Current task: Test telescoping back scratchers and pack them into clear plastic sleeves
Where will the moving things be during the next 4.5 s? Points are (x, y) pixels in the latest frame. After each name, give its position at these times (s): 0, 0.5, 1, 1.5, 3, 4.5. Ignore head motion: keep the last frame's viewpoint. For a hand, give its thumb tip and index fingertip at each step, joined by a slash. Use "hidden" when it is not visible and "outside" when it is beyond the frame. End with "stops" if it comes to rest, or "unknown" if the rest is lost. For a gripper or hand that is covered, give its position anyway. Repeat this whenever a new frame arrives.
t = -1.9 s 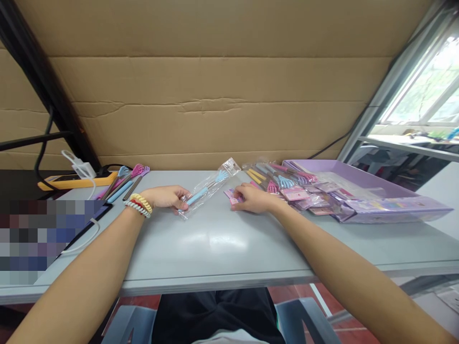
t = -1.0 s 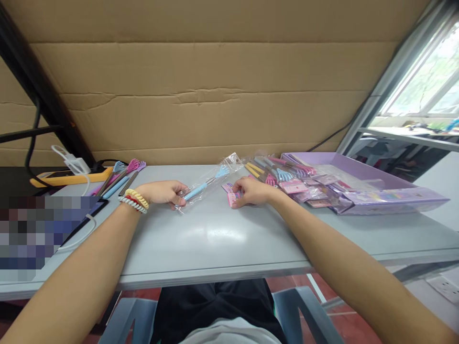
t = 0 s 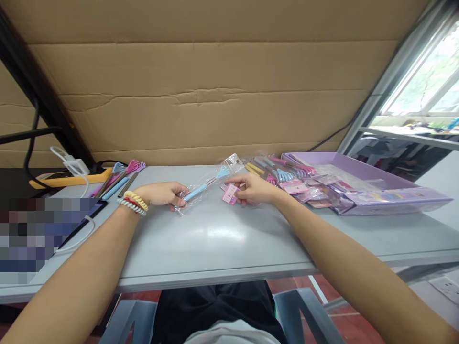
small pink label card: (230, 194) (243, 193) (249, 196) stops
right hand: (239, 195)/(224, 185) (245, 193)/(240, 191) (241, 176)/(246, 179) (250, 169)/(254, 173) (252, 168)/(257, 162) (247, 174)/(245, 172)

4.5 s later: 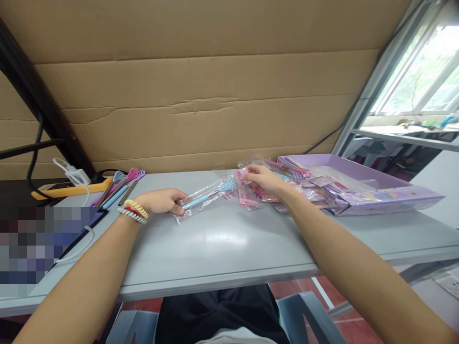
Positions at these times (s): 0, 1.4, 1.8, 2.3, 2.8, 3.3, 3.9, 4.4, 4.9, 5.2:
blue back scratcher in clear sleeve: (209, 195) (221, 173) (218, 174) (198, 166) (195, 173) (204, 189) (240, 198) hidden hidden hidden
pink header card: (245, 176) (243, 145) (236, 141) (189, 129) (202, 145) (227, 167) (277, 189) hidden hidden hidden
left hand: (185, 215)/(183, 213) (209, 204)/(205, 203) (211, 205)/(209, 203) (213, 198)/(209, 195) (195, 198)/(191, 197) (193, 208)/(190, 209) (204, 210)/(206, 210) (190, 177)/(189, 176) (194, 188)/(195, 187) (194, 192)/(195, 192)
right hand: (244, 179)/(242, 177) (220, 196)/(217, 192) (216, 203)/(214, 204) (216, 199)/(218, 192) (221, 204)/(218, 194) (223, 204)/(217, 197) (213, 213)/(193, 217) (267, 157)/(264, 152) (264, 164)/(267, 160) (256, 159)/(260, 157)

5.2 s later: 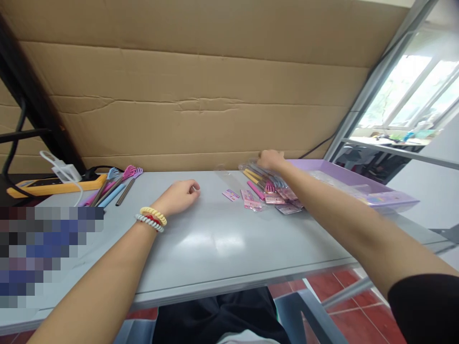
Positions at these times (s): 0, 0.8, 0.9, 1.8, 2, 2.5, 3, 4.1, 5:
pink handle grip: (256, 190) (252, 186) (251, 187) (245, 188) (244, 188) (232, 204) (244, 180) (257, 168) (243, 180)
clear plastic sleeve: (229, 181) (229, 181) (229, 181) (234, 182) (231, 184) (219, 203) (204, 236) (218, 180) (213, 196)
left hand: (200, 193)/(200, 193) (202, 203)/(202, 202) (203, 204)/(201, 203) (204, 205)/(203, 204) (204, 206)/(203, 204) (210, 184)/(207, 195) (221, 210)/(205, 219) (201, 196)/(198, 182) (194, 185)/(189, 183)
right hand: (258, 161)/(261, 160) (256, 190)/(255, 189) (253, 189)/(254, 188) (237, 200)/(249, 197) (236, 202)/(245, 198) (223, 215)/(235, 214) (238, 190)/(238, 184) (253, 176)/(255, 164) (251, 187)/(247, 187)

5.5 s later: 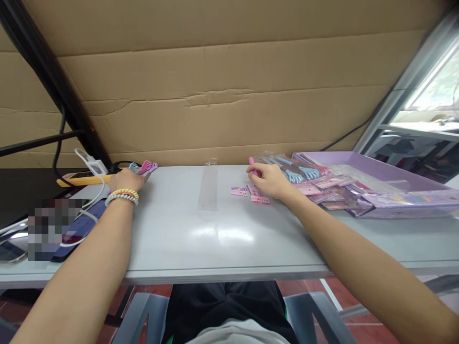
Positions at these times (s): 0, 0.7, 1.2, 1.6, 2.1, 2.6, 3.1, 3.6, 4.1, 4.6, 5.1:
pink handle grip: (252, 165) (249, 167) (240, 178) (240, 181) (239, 186) (235, 188) (242, 194) (250, 201) (216, 180) (197, 180) (207, 185)
pink telescoping back scratcher: (148, 170) (143, 164) (185, 151) (190, 158) (192, 160) (194, 162) (200, 166) (219, 154) (250, 167) (233, 178) (236, 181)
left hand: (143, 176)/(133, 177) (146, 172)/(139, 174) (191, 159)/(188, 159) (205, 159)/(198, 161) (211, 164)/(202, 164) (213, 165)/(203, 166) (217, 170)/(210, 170) (235, 182)/(230, 182) (219, 182)/(216, 187) (205, 181)/(191, 186) (214, 188)/(200, 193)
right hand: (253, 174)/(249, 177) (243, 179)/(240, 177) (239, 184)/(244, 185) (244, 185)/(234, 183) (236, 191)/(233, 189) (230, 189)/(235, 196) (226, 190)/(236, 199) (232, 179)/(234, 190) (264, 156)/(255, 157) (245, 178)/(253, 181) (243, 179)/(252, 182)

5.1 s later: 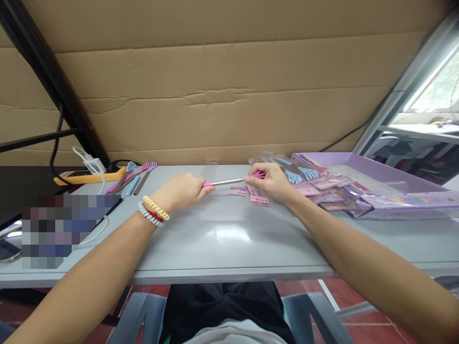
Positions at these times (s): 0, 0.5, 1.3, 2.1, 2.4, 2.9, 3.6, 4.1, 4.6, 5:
pink handle grip: (206, 185) (202, 179) (203, 184) (206, 185) (207, 187) (208, 189) (212, 180) (255, 195) (257, 205) (263, 209)
pink telescoping back scratcher: (235, 181) (229, 179) (231, 183) (230, 185) (230, 186) (230, 187) (239, 168) (254, 164) (244, 175) (238, 179)
clear plastic sleeve: (209, 189) (209, 189) (209, 189) (209, 189) (209, 189) (209, 189) (209, 189) (209, 189) (205, 187) (209, 170)
left hand: (212, 188)/(199, 193) (208, 182)/(202, 183) (209, 188)/(191, 190) (211, 189)/(191, 189) (212, 191)/(191, 192) (213, 192)/(193, 193) (218, 183)/(215, 185) (202, 179)/(192, 185) (203, 198)/(188, 203) (209, 183)/(199, 192)
right hand: (242, 179)/(251, 182) (238, 182)/(241, 186) (240, 183)/(241, 189) (238, 188)/(241, 194) (238, 188)/(248, 195) (239, 187)/(246, 196) (242, 178)/(236, 170) (250, 160)/(248, 173) (237, 172)/(241, 185) (233, 180)/(245, 193)

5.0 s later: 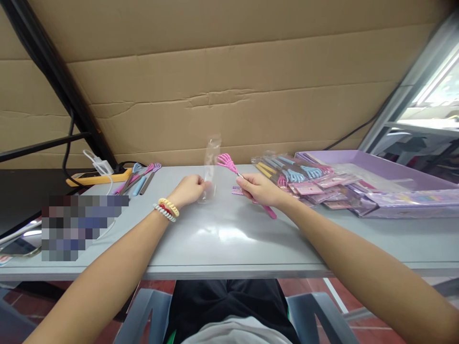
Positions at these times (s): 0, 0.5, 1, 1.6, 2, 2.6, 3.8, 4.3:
pink handle grip: (265, 207) (264, 212) (263, 211) hidden hidden hidden (227, 182) (220, 180)
pink telescoping back scratcher: (240, 178) (241, 174) (242, 174) (234, 182) (235, 181) (230, 178) (203, 165) (204, 162)
clear plastic sleeve: (211, 169) (211, 139) (199, 142) (162, 145) (163, 142) (178, 145) (177, 149) (198, 159)
left hand: (212, 182)/(203, 191) (221, 175)/(213, 185) (230, 184)/(226, 187) (208, 162)/(207, 171) (208, 161)/(208, 171) (222, 172)/(220, 173) (225, 181)/(217, 176) (231, 197)/(229, 195)
right hand: (235, 179)/(247, 192) (230, 193)/(241, 188) (236, 191)/(245, 186) (234, 183)/(244, 194) (234, 182)/(250, 193) (231, 186)/(237, 186) (231, 198)/(228, 176) (229, 196)/(232, 180)

